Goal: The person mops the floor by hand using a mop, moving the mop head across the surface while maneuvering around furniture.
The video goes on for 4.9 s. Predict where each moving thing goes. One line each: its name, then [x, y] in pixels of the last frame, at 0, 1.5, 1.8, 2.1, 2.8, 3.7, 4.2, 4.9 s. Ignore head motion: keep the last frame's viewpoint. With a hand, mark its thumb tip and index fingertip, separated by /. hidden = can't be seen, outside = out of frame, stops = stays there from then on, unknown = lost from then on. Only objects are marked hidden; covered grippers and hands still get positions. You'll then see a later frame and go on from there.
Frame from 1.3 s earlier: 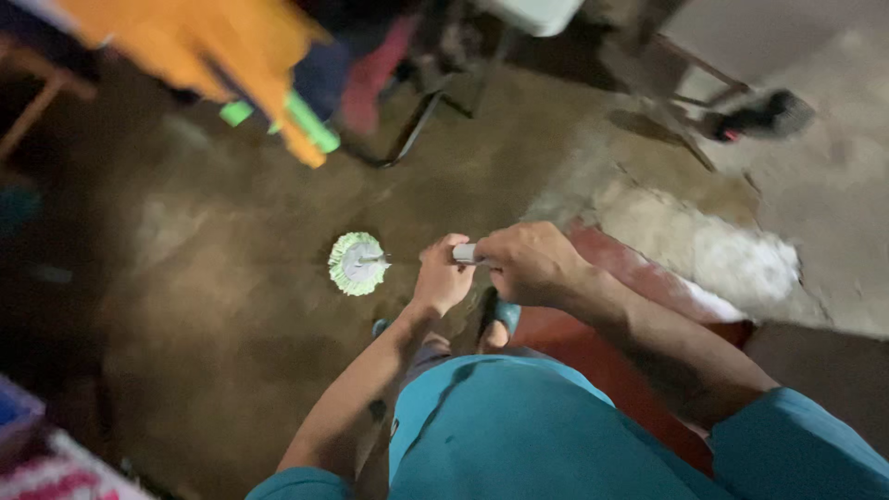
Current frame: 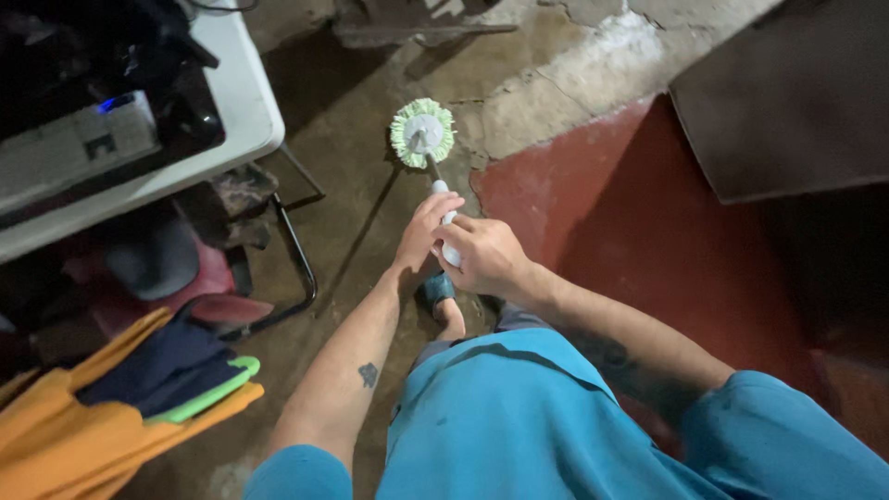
spin mop with round green head: [425, 147] [334, 85] [317, 83] [359, 110] [424, 229] [463, 214] [431, 226] [489, 163]
left hand: [455, 232]/[460, 201] [402, 158]/[405, 147] [399, 165]/[397, 161] [409, 228]/[413, 219] [416, 312]/[419, 309] [429, 278]/[427, 277] [393, 314]/[395, 311] [455, 236]/[460, 236]
right hand: [439, 254]/[440, 240] [384, 143]/[386, 137] [372, 168]/[368, 140] [370, 240]/[378, 223] [355, 353]/[360, 355] [373, 301]/[375, 295] [350, 341]/[353, 336] [417, 249]/[424, 246]

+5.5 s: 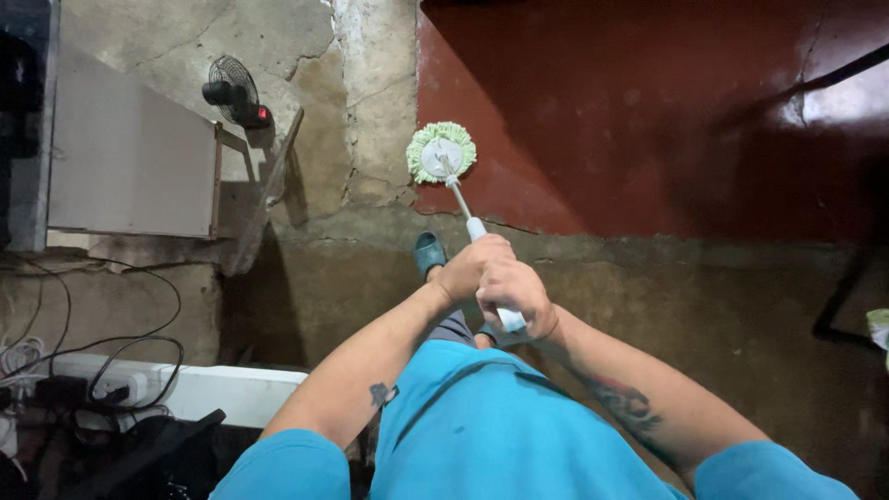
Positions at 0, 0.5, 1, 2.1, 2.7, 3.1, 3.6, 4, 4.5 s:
spin mop with round green head: [447, 167] [421, 89] outside [520, 159] [545, 194] [545, 138] [559, 56] [576, 13] [587, 65]
left hand: [508, 287]/[509, 277] [479, 220]/[477, 219] [455, 132]/[458, 137] [605, 282]/[621, 267] [581, 314]/[603, 296] [565, 275]/[569, 272] [535, 190]/[546, 141] [540, 180]/[535, 122] [566, 204]/[588, 160]
right hand: [480, 301]/[480, 301] [453, 239]/[450, 229] [428, 146]/[424, 135] [606, 270]/[601, 261] [595, 301]/[613, 304] [560, 278]/[567, 279] [550, 160]/[555, 153] [577, 122]/[580, 113] [596, 191]/[602, 182]

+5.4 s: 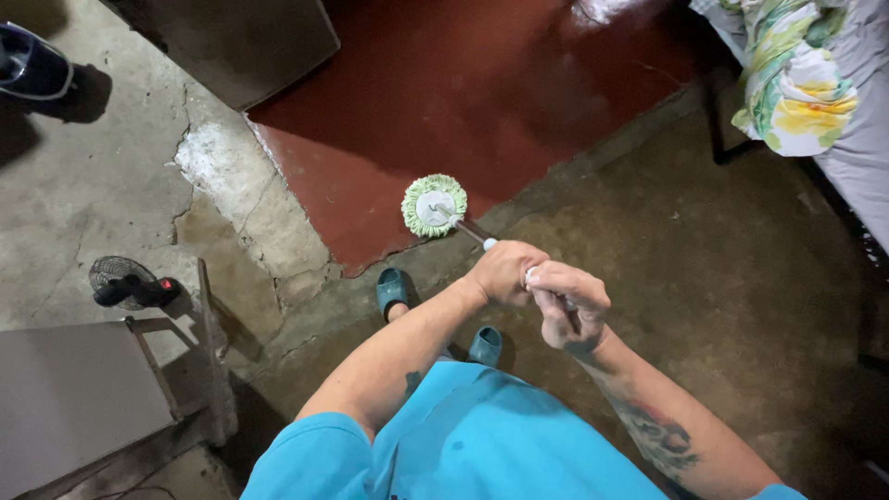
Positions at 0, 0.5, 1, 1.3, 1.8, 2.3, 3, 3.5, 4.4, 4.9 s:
spin mop with round green head: [447, 214] [434, 197] [387, 155] [356, 116] [318, 70] [327, 31] [415, 114] [476, 190] [419, 102] [379, 0]
left hand: [537, 293]/[536, 277] [518, 287]/[509, 270] [460, 244]/[454, 240] [422, 204]/[421, 200] [383, 210]/[355, 157] [370, 189]/[335, 152] [489, 187]/[491, 158] [534, 280]/[542, 261] [466, 182]/[468, 153] [399, 172]/[360, 128]
right hand: [543, 283]/[535, 281] [512, 287]/[501, 287] [428, 263]/[420, 260] [387, 226]/[380, 224] [349, 159]/[344, 153] [383, 115]/[370, 102] [491, 203]/[480, 198] [550, 288]/[531, 282] [457, 204]/[439, 196] [404, 72]/[388, 72]

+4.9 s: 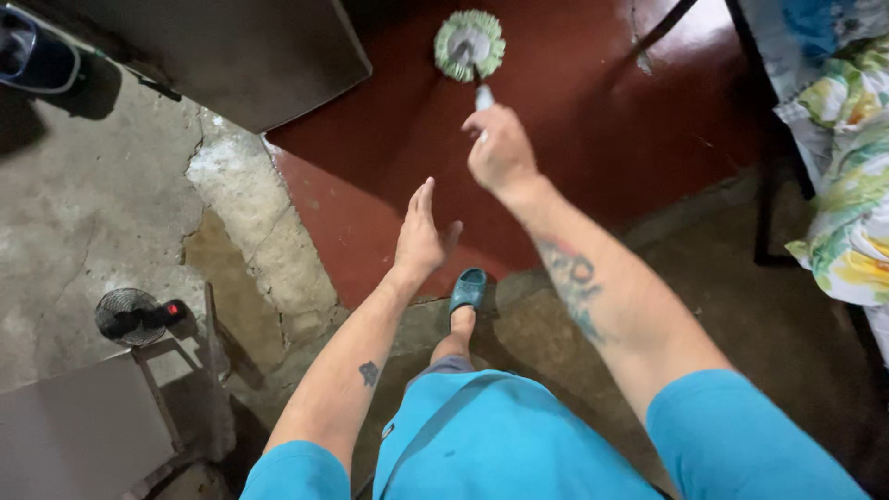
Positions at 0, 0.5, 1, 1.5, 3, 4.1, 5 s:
spin mop with round green head: [474, 62] [496, 41] [562, 170] [591, 282] [601, 273] [602, 108] [612, 31]
left hand: [458, 227]/[426, 178] [456, 229]/[427, 184] [588, 287]/[592, 231] [647, 389]/[662, 380] [618, 402]/[644, 379] [591, 191]/[586, 164] [552, 182]/[540, 132]
right hand: [484, 134]/[468, 131] [587, 122]/[573, 117] [632, 279]/[610, 270] [697, 428]/[671, 416] [648, 426]/[633, 409] [579, 181]/[568, 174] [630, 133]/[631, 120]

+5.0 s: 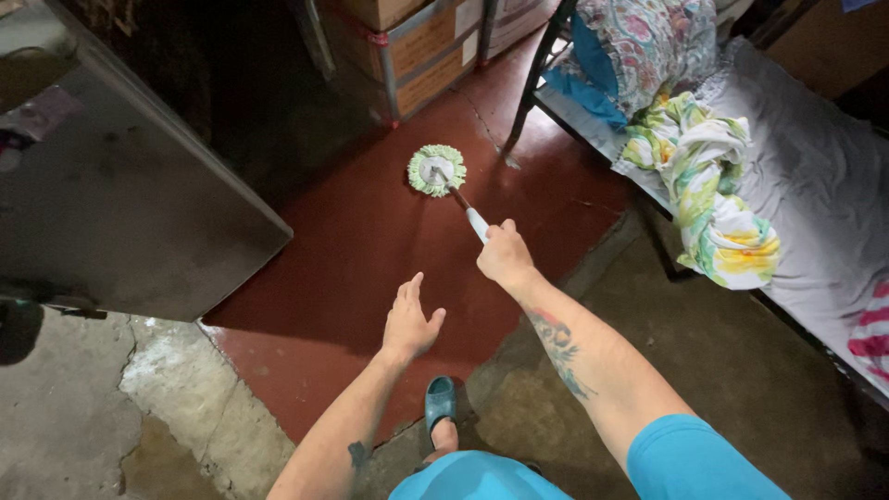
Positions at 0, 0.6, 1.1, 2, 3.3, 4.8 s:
spin mop with round green head: [446, 182] [471, 243] [501, 368] [474, 275] [436, 196] [478, 348]
left hand: [441, 313]/[416, 273] [507, 351]/[490, 303] [577, 453]/[585, 436] [545, 362]/[543, 349] [477, 306]/[461, 263] [540, 374]/[535, 378]
right hand: [492, 251]/[489, 240] [531, 339]/[523, 324] [597, 491]/[590, 473] [534, 361]/[529, 352] [493, 292]/[493, 279] [527, 394]/[536, 398]

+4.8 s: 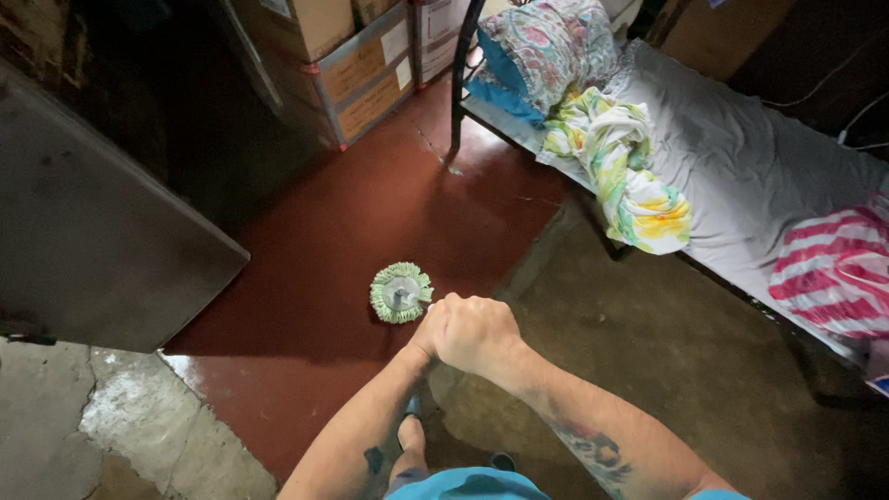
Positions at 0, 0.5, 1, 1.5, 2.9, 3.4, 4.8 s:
spin mop with round green head: [407, 297] [352, 243] [313, 199] [300, 181] [428, 315] [430, 300] [404, 154]
left hand: [473, 325]/[470, 329] [425, 299]/[419, 298] [365, 287]/[342, 250] [334, 290]/[308, 258] [495, 386]/[493, 371] [500, 356]/[494, 341] [408, 277]/[392, 240]
right hand: [441, 314]/[454, 321] [386, 280]/[398, 277] [355, 239]/[364, 231] [360, 230]/[366, 220] [473, 384]/[478, 375] [486, 345]/[493, 348] [458, 227]/[453, 213]

